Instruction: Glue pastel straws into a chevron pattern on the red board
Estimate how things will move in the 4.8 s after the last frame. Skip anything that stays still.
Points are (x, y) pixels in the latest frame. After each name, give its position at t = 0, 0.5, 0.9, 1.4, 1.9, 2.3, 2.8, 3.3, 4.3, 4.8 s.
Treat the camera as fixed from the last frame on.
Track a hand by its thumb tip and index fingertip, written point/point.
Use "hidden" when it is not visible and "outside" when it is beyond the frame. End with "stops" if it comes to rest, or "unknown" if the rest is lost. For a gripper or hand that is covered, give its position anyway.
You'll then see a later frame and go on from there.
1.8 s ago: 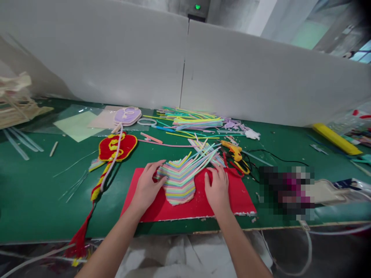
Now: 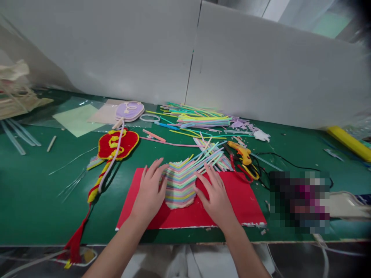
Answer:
lilac pipe cleaner: hidden hidden hidden hidden hidden (206, 108) (233, 70) (209, 142) (199, 188) (193, 191)
left hand: (165, 177)/(170, 167) (173, 184)/(181, 178) (181, 190)/(185, 173) (180, 190)/(186, 172) (180, 191)/(185, 172) (180, 190)/(185, 172) (180, 191)/(185, 173) (159, 177)/(163, 166) (165, 188)/(168, 188) (159, 184)/(161, 174)
right hand: (196, 189)/(195, 172) (195, 191)/(192, 176) (199, 186)/(197, 172) (218, 130)/(214, 131) (209, 126)/(208, 126) (215, 105)/(215, 106) (236, 77)/(236, 77) (213, 139)/(216, 141) (205, 192)/(206, 187) (196, 190)/(196, 193)

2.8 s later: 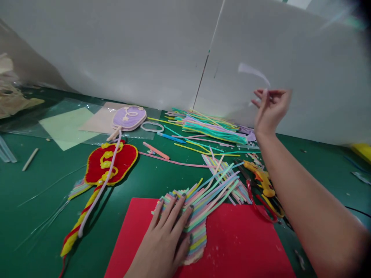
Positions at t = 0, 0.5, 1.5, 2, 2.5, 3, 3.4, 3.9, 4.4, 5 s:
pastel striped chevron piece: (192, 220) (192, 220) (192, 220) (192, 220) (192, 220) (185, 224) (181, 228) (183, 226) (182, 226) (184, 223)
lilac pipe cleaner: (264, 78) (228, 173) (213, 237) (207, 243) (202, 242) (216, 224) (216, 231) (213, 233) (201, 244) (204, 232)
left hand: (187, 233)/(195, 208) (161, 218)/(167, 200) (169, 235)/(172, 232) (161, 231)/(164, 212) (152, 227)/(152, 204) (153, 232)/(155, 211) (153, 231)/(156, 208) (158, 229)/(157, 206) (151, 231)/(153, 208) (161, 227)/(161, 218)
right hand: (267, 88)/(265, 87) (234, 170)/(237, 171) (222, 242)/(222, 234) (210, 241)/(210, 244) (201, 242)/(199, 240) (219, 229)/(216, 224) (216, 233)/(213, 229) (211, 234)/(207, 230) (201, 247)/(198, 246) (207, 235)/(205, 235)

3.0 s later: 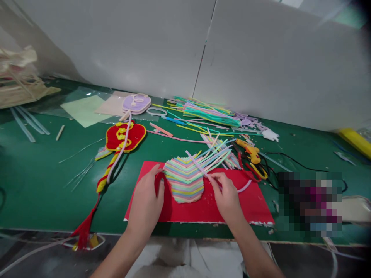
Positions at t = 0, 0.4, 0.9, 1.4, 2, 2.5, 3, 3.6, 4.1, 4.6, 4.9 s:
lilac pipe cleaner: (210, 178) (209, 182) (206, 182) (197, 188) (200, 182) (197, 187) stops
left hand: (161, 181)/(162, 169) (161, 181)/(162, 167) (164, 181)/(163, 165) (159, 182)/(160, 167) (167, 180)/(166, 175) (163, 178)/(165, 174) (179, 191)/(180, 178) (181, 195)/(181, 177) (181, 195)/(182, 176) (184, 199)/(186, 180) (182, 199)/(185, 180)
right hand: (212, 179)/(210, 179) (209, 182)/(207, 182) (205, 182)/(203, 181) (197, 189)/(195, 190) (202, 183)/(200, 184) (198, 187)/(196, 187) (198, 188)/(195, 188) (196, 187)/(193, 185) (192, 185)/(192, 184) stops

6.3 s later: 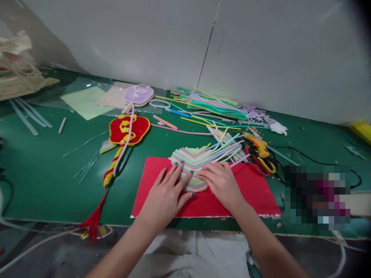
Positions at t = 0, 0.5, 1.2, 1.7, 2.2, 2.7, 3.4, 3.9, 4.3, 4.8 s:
lilac pipe cleaner: (206, 173) (203, 164) (215, 162) (213, 160) (212, 163) stops
left hand: (191, 192)/(191, 174) (191, 193)/(191, 174) (191, 193)/(192, 174) (191, 193)/(192, 174) (190, 191)/(192, 175) (191, 193)/(193, 173) (200, 197)/(200, 175) (199, 196)/(200, 176) unknown
right hand: (199, 175)/(197, 176) (198, 171)/(197, 176) (217, 180)/(207, 169) (215, 164)/(213, 164) (214, 166)/(216, 168) (214, 167)/(214, 168) (215, 166)/(215, 168) (215, 165)/(215, 167) (214, 164)/(217, 167) (222, 160)/(224, 162)

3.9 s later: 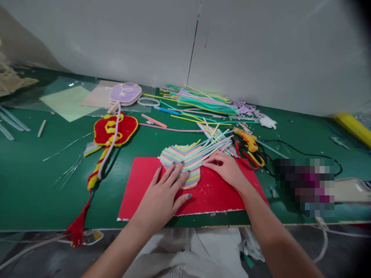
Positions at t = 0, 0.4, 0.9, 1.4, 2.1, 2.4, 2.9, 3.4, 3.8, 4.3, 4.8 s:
lilac pipe cleaner: (202, 160) (202, 160) (203, 161) (203, 161) (202, 162) (201, 162) (198, 155) (196, 150) (196, 150) stops
yellow hot glue gun: (248, 140) (248, 140) (248, 140) (247, 138) (228, 157) (226, 157) (221, 162) (215, 164) (215, 164) (218, 163) (222, 162)
right hand: (204, 163)/(205, 164) (203, 162)/(207, 164) (210, 157)/(213, 159) (245, 137)/(249, 144) (220, 168)/(233, 158) (220, 170)/(231, 160) (221, 175)/(227, 163) (220, 176)/(222, 164) (221, 175)/(222, 164) (224, 175)/(226, 163) (226, 175)/(229, 163)

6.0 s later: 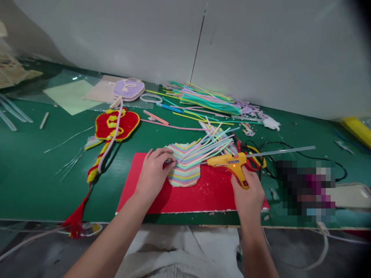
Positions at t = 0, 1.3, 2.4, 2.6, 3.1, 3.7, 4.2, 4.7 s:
lilac pipe cleaner: (197, 145) (190, 147) (192, 147) (193, 146) (192, 145) (187, 142) stops
yellow hot glue gun: (231, 162) (202, 162) (209, 165) (212, 166) (216, 168) (197, 157) (191, 157) (194, 159)
left hand: (172, 162)/(175, 163) (166, 159)/(171, 162) (166, 160)/(170, 161) (166, 160)/(170, 162) (165, 158)/(169, 159) (154, 155)/(161, 152) (153, 159)/(166, 158) (153, 158)/(165, 158)
right hand: (235, 176)/(239, 164) (211, 176)/(209, 166) (217, 181)/(216, 170) (220, 182)/(219, 171) (224, 184)/(224, 174) (196, 171)/(205, 162) (197, 174)/(199, 161) (202, 174)/(201, 163)

